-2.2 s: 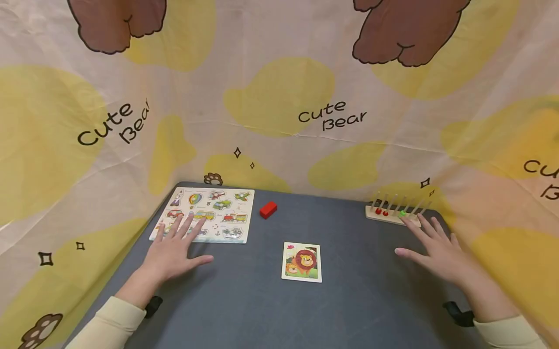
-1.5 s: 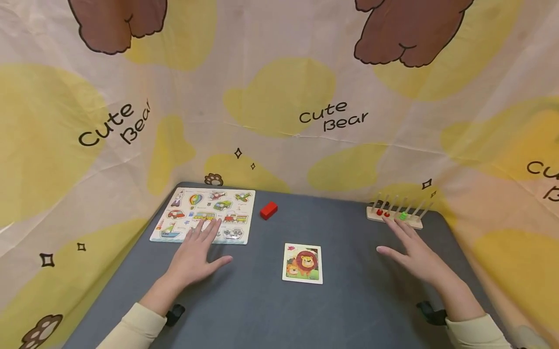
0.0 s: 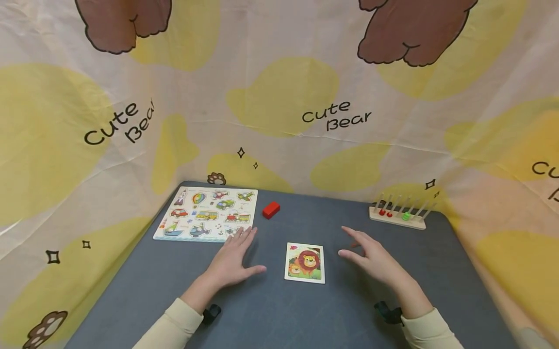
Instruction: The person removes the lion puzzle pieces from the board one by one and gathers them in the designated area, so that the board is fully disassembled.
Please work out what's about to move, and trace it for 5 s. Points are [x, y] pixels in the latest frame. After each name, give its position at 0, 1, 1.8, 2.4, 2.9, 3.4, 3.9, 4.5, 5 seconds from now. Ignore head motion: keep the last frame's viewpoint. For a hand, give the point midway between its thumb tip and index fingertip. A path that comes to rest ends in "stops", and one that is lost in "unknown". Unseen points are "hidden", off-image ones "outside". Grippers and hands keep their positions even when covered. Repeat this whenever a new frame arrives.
left hand: [257, 248] [276, 258] [286, 261] [287, 262] unknown
right hand: [337, 241] [304, 249] [289, 251] [288, 251] [288, 252] [289, 252] [290, 252] [289, 250] [290, 244]

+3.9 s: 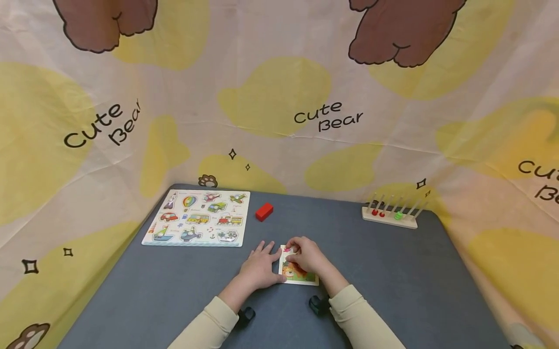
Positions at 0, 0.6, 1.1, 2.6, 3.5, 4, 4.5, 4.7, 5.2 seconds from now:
white jigsaw piece with pink mark: [288, 249] [287, 249] [287, 249] [334, 235] [339, 237] stops
right hand: [283, 255] [282, 253] [283, 246] [332, 231] [336, 233] [336, 234] [335, 226] [331, 225] [321, 226]

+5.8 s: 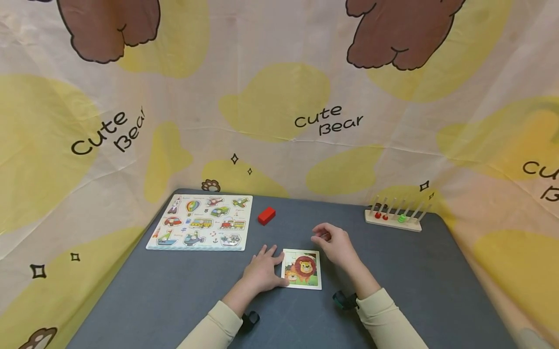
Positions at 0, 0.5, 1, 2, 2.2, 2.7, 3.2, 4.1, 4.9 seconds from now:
white and red-brown jigsaw piece: [301, 256] [301, 256] [301, 256] [300, 256] [300, 256] [301, 255] [302, 250] [320, 238] [339, 235]
right hand: [310, 236] [300, 245] [292, 256] [291, 262] [291, 261] [294, 259] [296, 249] [317, 238] [338, 234]

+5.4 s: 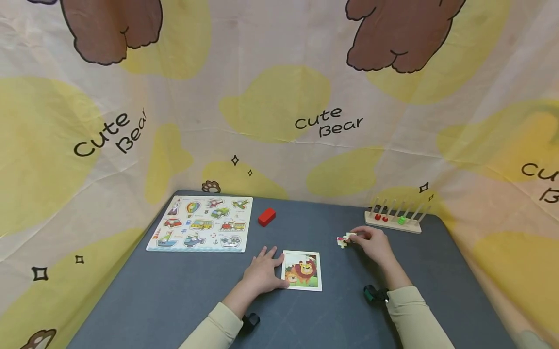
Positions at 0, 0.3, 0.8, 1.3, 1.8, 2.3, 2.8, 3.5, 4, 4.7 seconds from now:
right hand: [348, 235] [352, 235] [354, 239] [354, 240] [353, 236] [342, 234] [331, 237] [320, 240] [310, 247] [303, 261]

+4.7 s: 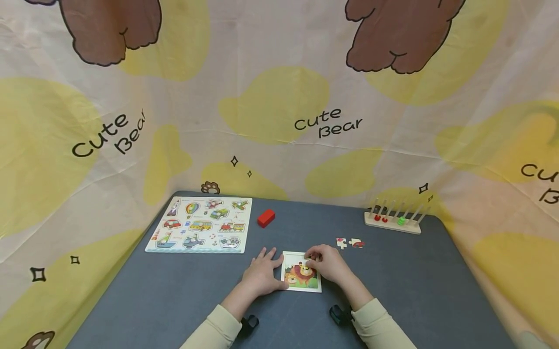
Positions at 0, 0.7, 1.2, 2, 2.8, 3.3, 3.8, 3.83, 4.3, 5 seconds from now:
jigsaw piece with mane and foliage: [311, 260] [311, 260] [312, 259] [325, 249] [345, 241] [357, 240] [366, 241] [367, 242] [372, 244] [373, 245]
right hand: [302, 262] [303, 265] [304, 263] [319, 248] [343, 238] [353, 237] [363, 237] [363, 237] [370, 241] [371, 241]

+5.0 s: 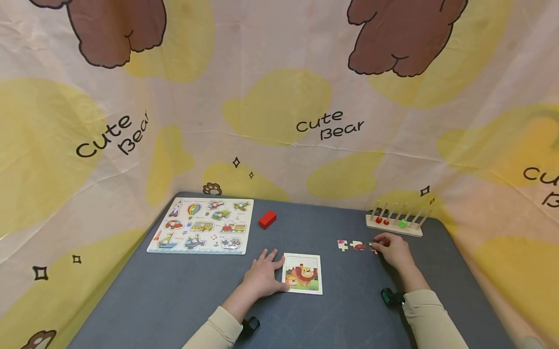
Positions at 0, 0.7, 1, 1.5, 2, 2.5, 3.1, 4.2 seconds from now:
right hand: [372, 244] [367, 236] [360, 236] [349, 238] [338, 242] [327, 245] [309, 252] [286, 273]

